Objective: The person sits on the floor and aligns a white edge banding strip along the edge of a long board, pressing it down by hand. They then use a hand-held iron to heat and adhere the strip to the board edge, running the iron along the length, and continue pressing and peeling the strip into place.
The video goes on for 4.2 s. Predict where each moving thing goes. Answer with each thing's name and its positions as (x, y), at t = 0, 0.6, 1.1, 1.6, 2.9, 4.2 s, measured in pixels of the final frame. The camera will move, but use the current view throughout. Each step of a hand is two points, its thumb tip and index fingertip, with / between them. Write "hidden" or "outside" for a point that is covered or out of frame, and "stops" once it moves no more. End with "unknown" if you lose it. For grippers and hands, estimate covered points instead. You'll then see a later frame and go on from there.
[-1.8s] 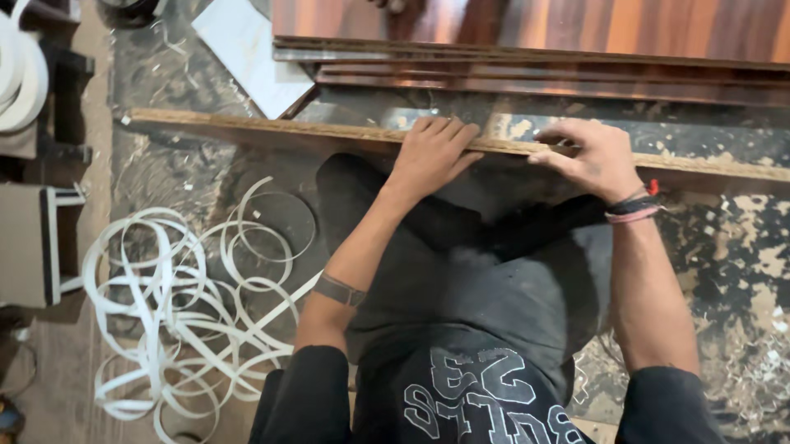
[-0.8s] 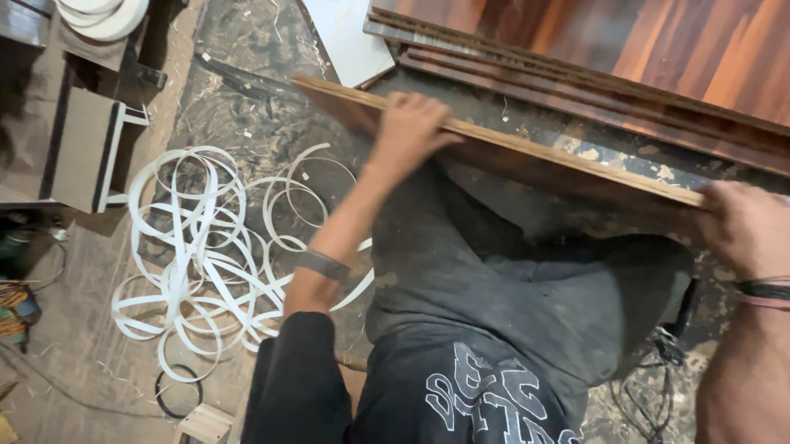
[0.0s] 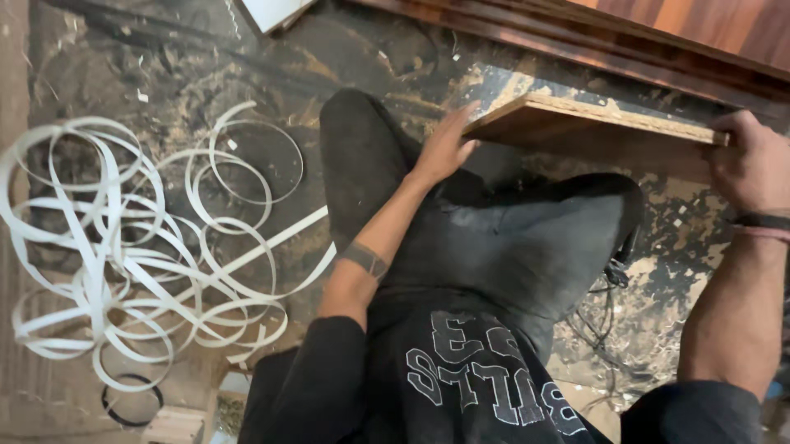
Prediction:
long wood-grain laminated board: (630, 136) (649, 156) (702, 159) (711, 156) (759, 157) (446, 85)
left hand: (482, 138)/(481, 92) (487, 140)/(489, 113) (473, 137)/(480, 110) (481, 130)/(484, 115) (577, 154)/(608, 111) (450, 100)/(439, 77)
right hand: (701, 149)/(718, 139) (731, 168)/(727, 166) (702, 166)/(709, 150) (697, 166)/(713, 146) (675, 155)/(677, 128) (541, 127)/(549, 117)

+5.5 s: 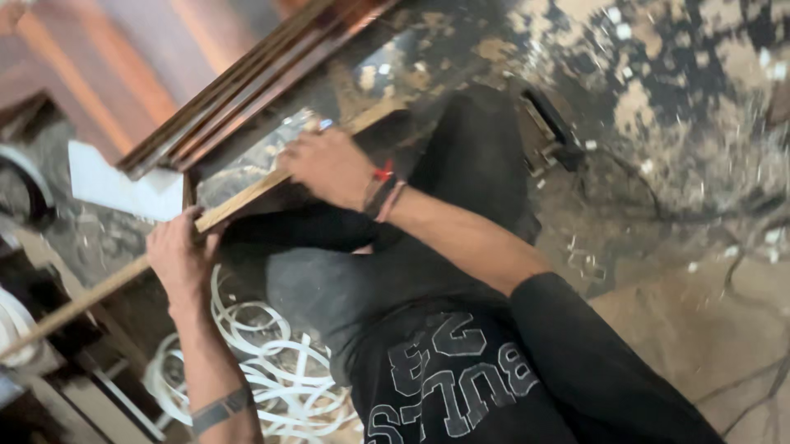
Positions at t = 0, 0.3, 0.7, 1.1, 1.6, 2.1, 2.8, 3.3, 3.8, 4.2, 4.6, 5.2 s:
long wood-grain laminated board: (204, 224) (186, 234) (258, 177) (339, 127) (352, 111) (365, 105) (356, 113) (348, 121) (379, 95) (384, 96) (380, 102) (261, 195)
white edge banding strip: (265, 364) (265, 364) (265, 364) (265, 364) (265, 364) (265, 364) (265, 364) (265, 364) (208, 385) (205, 363) (165, 345) (30, 325)
left hand: (223, 227)/(199, 213) (173, 258)/(146, 250) (194, 227)/(171, 224) (332, 146)/(309, 127) (199, 222)/(165, 218) (209, 217)/(170, 227) (212, 222)/(186, 236) (185, 247)/(166, 234) (216, 292)/(209, 296) (216, 285)/(206, 286) (156, 284)/(159, 279) (144, 276)/(114, 256)
right hand: (298, 175)/(292, 165) (310, 157)/(302, 148) (508, 9)/outside (356, 120)/(343, 103) (423, 47)/(417, 42) (437, 53)/(430, 37) (441, 55)/(438, 43) (443, 58)/(443, 38) (461, 57)/(459, 33) (458, 58)/(454, 39) (425, 78)/(422, 60) (251, 214)/(224, 171)

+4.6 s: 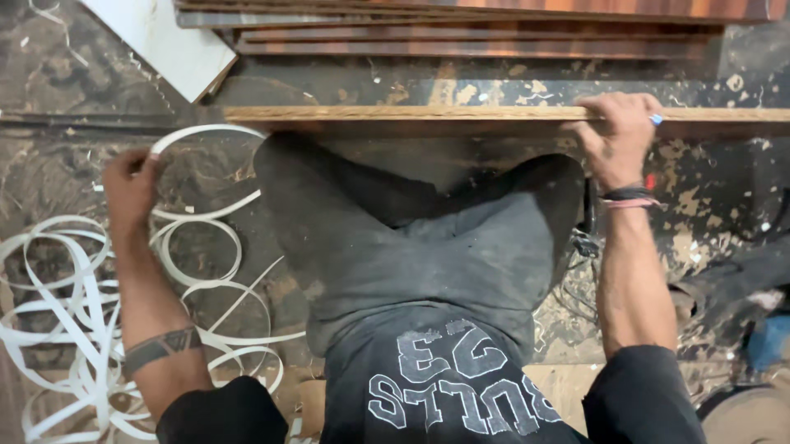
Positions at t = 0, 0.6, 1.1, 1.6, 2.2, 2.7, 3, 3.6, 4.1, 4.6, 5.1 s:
long wood-grain laminated board: (518, 120) (420, 127) (434, 122) (434, 129) (412, 135) (389, 138) (397, 146) (390, 140) (399, 140) (385, 137) (385, 133)
white edge banding strip: (173, 216) (302, 96) (456, 101) (467, 113) (400, 122) (394, 127) (445, 133) (454, 124) (461, 127) (446, 128) (447, 121)
left hand: (155, 145)/(156, 141) (289, 128)/(274, 88) (365, 112)/(373, 85) (329, 122)/(328, 104) (199, 142)/(201, 114) (500, 159)/(514, 126) (522, 153)/(536, 142) (567, 155)/(576, 139) (543, 152)/(556, 143) (538, 151)/(548, 145) (543, 148)/(547, 136)
right hand: (572, 125)/(583, 111) (395, 138)/(407, 86) (483, 117)/(489, 88) (597, 126)/(591, 101) (535, 150)/(532, 119) (518, 148)/(513, 121) (607, 159)/(609, 133) (648, 158)/(651, 140) (656, 155)/(666, 137) (661, 155)/(669, 141) (660, 151)/(666, 134)

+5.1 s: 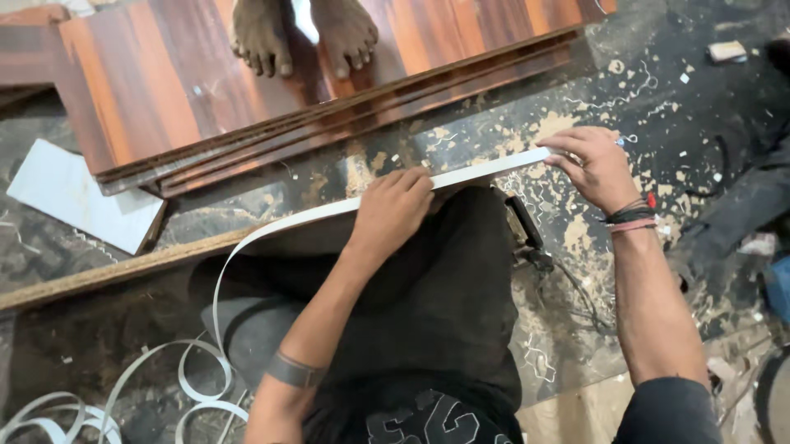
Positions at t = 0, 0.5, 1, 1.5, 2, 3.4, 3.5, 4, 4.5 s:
white edge banding strip: (309, 215) (328, 202) (341, 203) (345, 203) (344, 204) (329, 204) (326, 205) (331, 202) (325, 202)
left hand: (430, 198)/(428, 186) (489, 167)/(493, 160) (491, 172)/(491, 166) (483, 179)/(485, 171) (477, 182)/(478, 176) (476, 177)/(475, 170) (475, 176)/(474, 170) (474, 177)/(472, 173) (476, 175)/(477, 166)
right hand: (547, 159)/(545, 143) (546, 152)/(541, 136) (530, 175)/(545, 159) (464, 197)/(471, 187) (460, 201)/(465, 189) stops

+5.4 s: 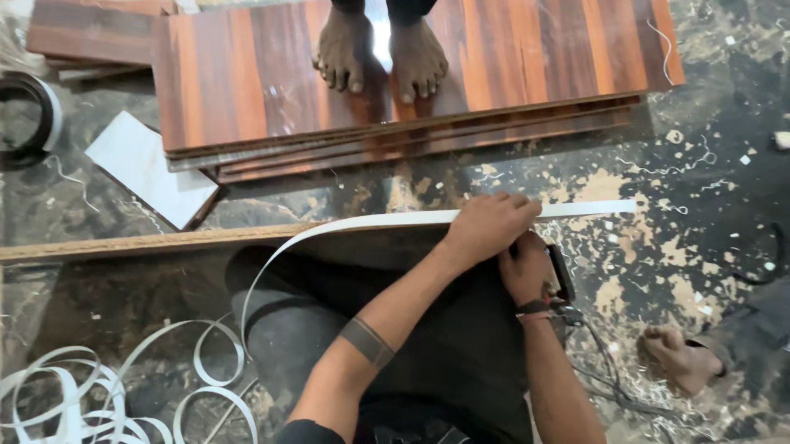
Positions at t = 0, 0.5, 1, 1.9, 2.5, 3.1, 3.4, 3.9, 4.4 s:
long wood-grain laminated board: (309, 238) (304, 240) (311, 240) (337, 232) (345, 240) (354, 236) (347, 237) stops
white edge banding strip: (364, 221) (366, 222) (366, 220) (361, 223) (383, 224) (392, 222) (385, 223) stops
left hand: (524, 223)/(529, 212) (523, 222)/(528, 215) (492, 233)/(500, 219) (229, 394)/(219, 391) (513, 233)/(527, 215) stops
right hand: (497, 239)/(511, 230) (548, 231)/(555, 224) (539, 213)/(539, 208) (561, 216)/(560, 215) (545, 228)/(551, 216) (487, 370)/(495, 352) (481, 380)/(490, 361) (561, 369)/(566, 349) (621, 254)/(619, 245)

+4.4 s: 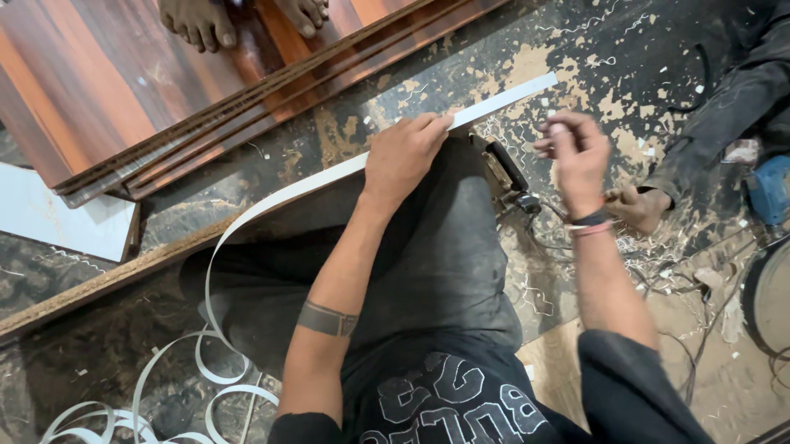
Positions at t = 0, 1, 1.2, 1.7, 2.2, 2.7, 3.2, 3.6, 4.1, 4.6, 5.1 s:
long wood-grain laminated board: (278, 210) (256, 216) (256, 218) (255, 219) (263, 212) (268, 210) (269, 207) (265, 208) stops
white edge banding strip: (315, 181) (299, 187) (298, 187) (303, 185) (311, 177) (311, 176) (312, 178) (308, 179) (302, 182) (307, 178) (308, 176)
left hand: (445, 137)/(448, 120) (446, 134)/(448, 116) (447, 133)/(450, 114) (448, 131)/(448, 113) (459, 132)/(448, 115) (457, 125)/(455, 112) (457, 123)/(456, 111) (456, 125)/(454, 114) (460, 133)/(464, 113) (451, 130)/(452, 120) (461, 122)/(458, 107)
right hand: (557, 125)/(553, 116) (472, 51)/(473, 38) (453, 69)/(444, 26) (482, 117)/(481, 99) (480, 110)/(481, 95) (478, 112)/(477, 95) (520, 89)/(525, 58) outside (351, 177)/(324, 124) (419, 67)/(417, 59) (496, 92)/(498, 71)

